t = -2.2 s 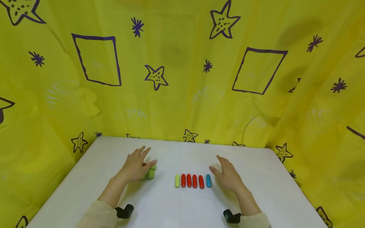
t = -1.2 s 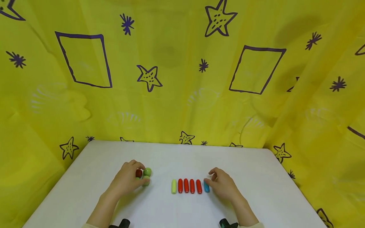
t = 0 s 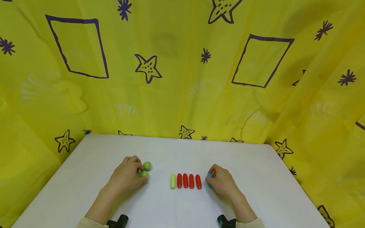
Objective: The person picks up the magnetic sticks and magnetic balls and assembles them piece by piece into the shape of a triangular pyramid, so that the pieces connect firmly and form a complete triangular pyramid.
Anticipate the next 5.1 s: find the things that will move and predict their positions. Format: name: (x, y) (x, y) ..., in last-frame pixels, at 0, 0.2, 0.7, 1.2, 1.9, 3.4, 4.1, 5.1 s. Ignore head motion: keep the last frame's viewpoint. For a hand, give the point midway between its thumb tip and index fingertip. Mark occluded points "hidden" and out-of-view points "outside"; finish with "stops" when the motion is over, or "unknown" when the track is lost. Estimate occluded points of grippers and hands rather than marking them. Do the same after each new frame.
blue magnetic stick: (209, 179) (210, 177) (206, 171) (196, 170) (188, 174) (182, 178) (181, 176) (180, 184)
green magnetic ball: (145, 175) (145, 174) (152, 171) (162, 172) (167, 174) (170, 177) (169, 175) (170, 174)
left hand: (147, 177) (148, 176) (156, 173) (166, 173) (172, 176) (175, 179) (174, 177) (177, 174)
right hand: (211, 177) (212, 174) (207, 168) (200, 170) (191, 176) (192, 172) (198, 174) (202, 182)

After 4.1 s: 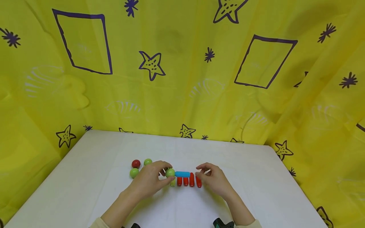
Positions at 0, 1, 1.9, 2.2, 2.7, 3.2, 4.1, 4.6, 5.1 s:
blue magnetic stick: (182, 174) (181, 181) (178, 185) (177, 187) (177, 189) (179, 191) (173, 188) (169, 185) (169, 189)
green magnetic ball: (170, 173) (171, 171) (173, 172) (174, 173) (175, 175) (177, 177) (172, 175) (171, 171) (178, 175)
red magnetic stick: (198, 181) (200, 179) (200, 171) (196, 170) (193, 173) (189, 175) (184, 175) (183, 176) (184, 182)
right hand: (199, 172) (203, 180) (201, 172) (196, 172) (193, 174) (190, 176) (189, 176) (186, 179) (182, 177)

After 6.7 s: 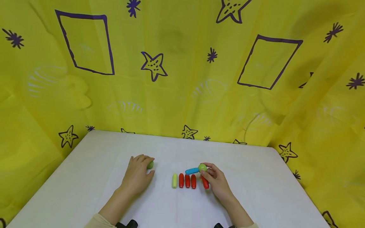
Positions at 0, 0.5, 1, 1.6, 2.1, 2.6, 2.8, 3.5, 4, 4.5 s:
blue magnetic stick: (192, 171) (191, 172) (191, 173) (189, 174) (187, 176) (185, 177) (185, 178) (183, 190) (182, 191) (179, 198)
green magnetic ball: (202, 168) (202, 169) (201, 170) (200, 171) (198, 174) (197, 175) (197, 177) (195, 188) (195, 190) (190, 194)
red magnetic stick: (205, 182) (205, 184) (204, 185) (201, 186) (199, 189) (197, 190) (197, 192) (196, 204) (193, 207) (194, 210)
green magnetic ball: (150, 165) (154, 166) (165, 169) (174, 175) (176, 178) (174, 177) (173, 179) (172, 192) (170, 189) (167, 203)
left hand: (155, 166) (159, 166) (170, 170) (179, 176) (182, 179) (180, 179) (180, 180) (178, 196) stops
right hand: (203, 169) (203, 170) (202, 171) (200, 172) (199, 175) (198, 177) (197, 178) (196, 190) (195, 194) (191, 196)

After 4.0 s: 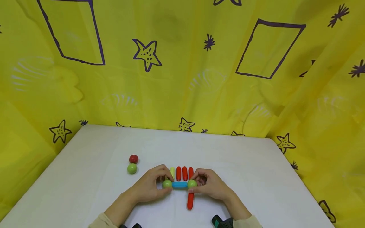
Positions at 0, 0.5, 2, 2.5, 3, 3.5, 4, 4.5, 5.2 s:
blue magnetic stick: (180, 185) (177, 193) (162, 203) (163, 205) (163, 204) (163, 204) (163, 204) (167, 208) (169, 210)
green magnetic ball: (192, 184) (188, 188) (169, 188) (168, 189) (168, 188) (168, 188) (168, 188) (166, 190) (163, 193)
red magnetic stick: (190, 201) (191, 204) (180, 197) (180, 197) (180, 196) (176, 193) stops
green magnetic ball: (167, 184) (164, 198) (156, 216) (157, 218) (157, 218) (158, 218) (158, 218) (169, 224) (175, 224)
red magnetic stick: (191, 173) (191, 173) (193, 176) (202, 183) (198, 188) (176, 208) (171, 212) (178, 212) (180, 209)
right hand: (193, 187) (189, 190) (195, 174) (202, 183) (198, 193) (178, 214) (172, 218) (180, 215) (185, 219)

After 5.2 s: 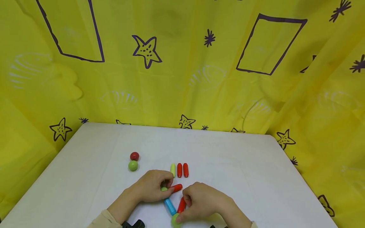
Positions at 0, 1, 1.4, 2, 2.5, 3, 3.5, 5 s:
blue magnetic stick: (170, 206) (180, 203) (183, 201) (184, 201) (184, 203) (184, 204) (185, 204) (189, 207)
green magnetic ball: (164, 190) (168, 199) (170, 201) (170, 202) (171, 204) (171, 204) (171, 206) (177, 217)
red magnetic stick: (176, 188) (177, 188) (177, 187) (178, 188) (176, 189) (175, 192) (176, 192) (176, 201)
green magnetic ball: (177, 220) (193, 208) (196, 203) (197, 203) (197, 203) stops
red magnetic stick: (182, 205) (188, 194) (188, 191) (188, 189) (189, 189) (189, 190) (190, 191) (187, 192)
green magnetic ball: (133, 166) (133, 166) (133, 166) (133, 166) (133, 166) (133, 166) hidden (166, 184)
left hand: (173, 190) (176, 192) (176, 192) (176, 192) (175, 194) (176, 187) (154, 163) (172, 187)
right hand: (186, 215) (195, 205) (197, 202) (193, 196) (193, 195) (194, 196) (196, 196) (192, 196)

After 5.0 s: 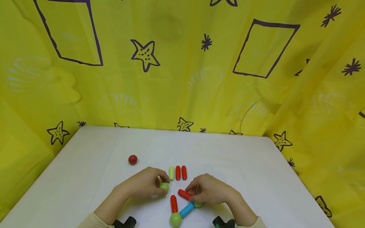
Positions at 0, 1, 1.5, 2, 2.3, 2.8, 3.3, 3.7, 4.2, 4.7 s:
blue magnetic stick: (187, 210) (185, 212) (186, 207) (187, 202) (187, 200) (189, 200) (186, 198) stops
green magnetic ball: (176, 220) (177, 222) (178, 223) (186, 219) (188, 218) (186, 216) (181, 212) stops
green magnetic ball: (198, 203) hidden hidden hidden hidden (192, 186) stops
red magnetic stick: (185, 194) (182, 195) (178, 194) (179, 191) (179, 191) (180, 190) (179, 186) stops
green magnetic ball: (164, 187) (170, 191) (170, 192) (168, 193) (168, 194) (168, 192) (166, 187) stops
red magnetic stick: (184, 172) (184, 172) (184, 172) (184, 172) (184, 172) (184, 172) (184, 172) (187, 171) (195, 169) (194, 165)
left hand: (170, 190) (175, 193) (174, 194) (172, 196) (171, 197) (171, 195) (169, 190) stops
right hand: (191, 198) (183, 203) (178, 215) (183, 213) (183, 209) (192, 186) (190, 175) (189, 173) (196, 173) (196, 165)

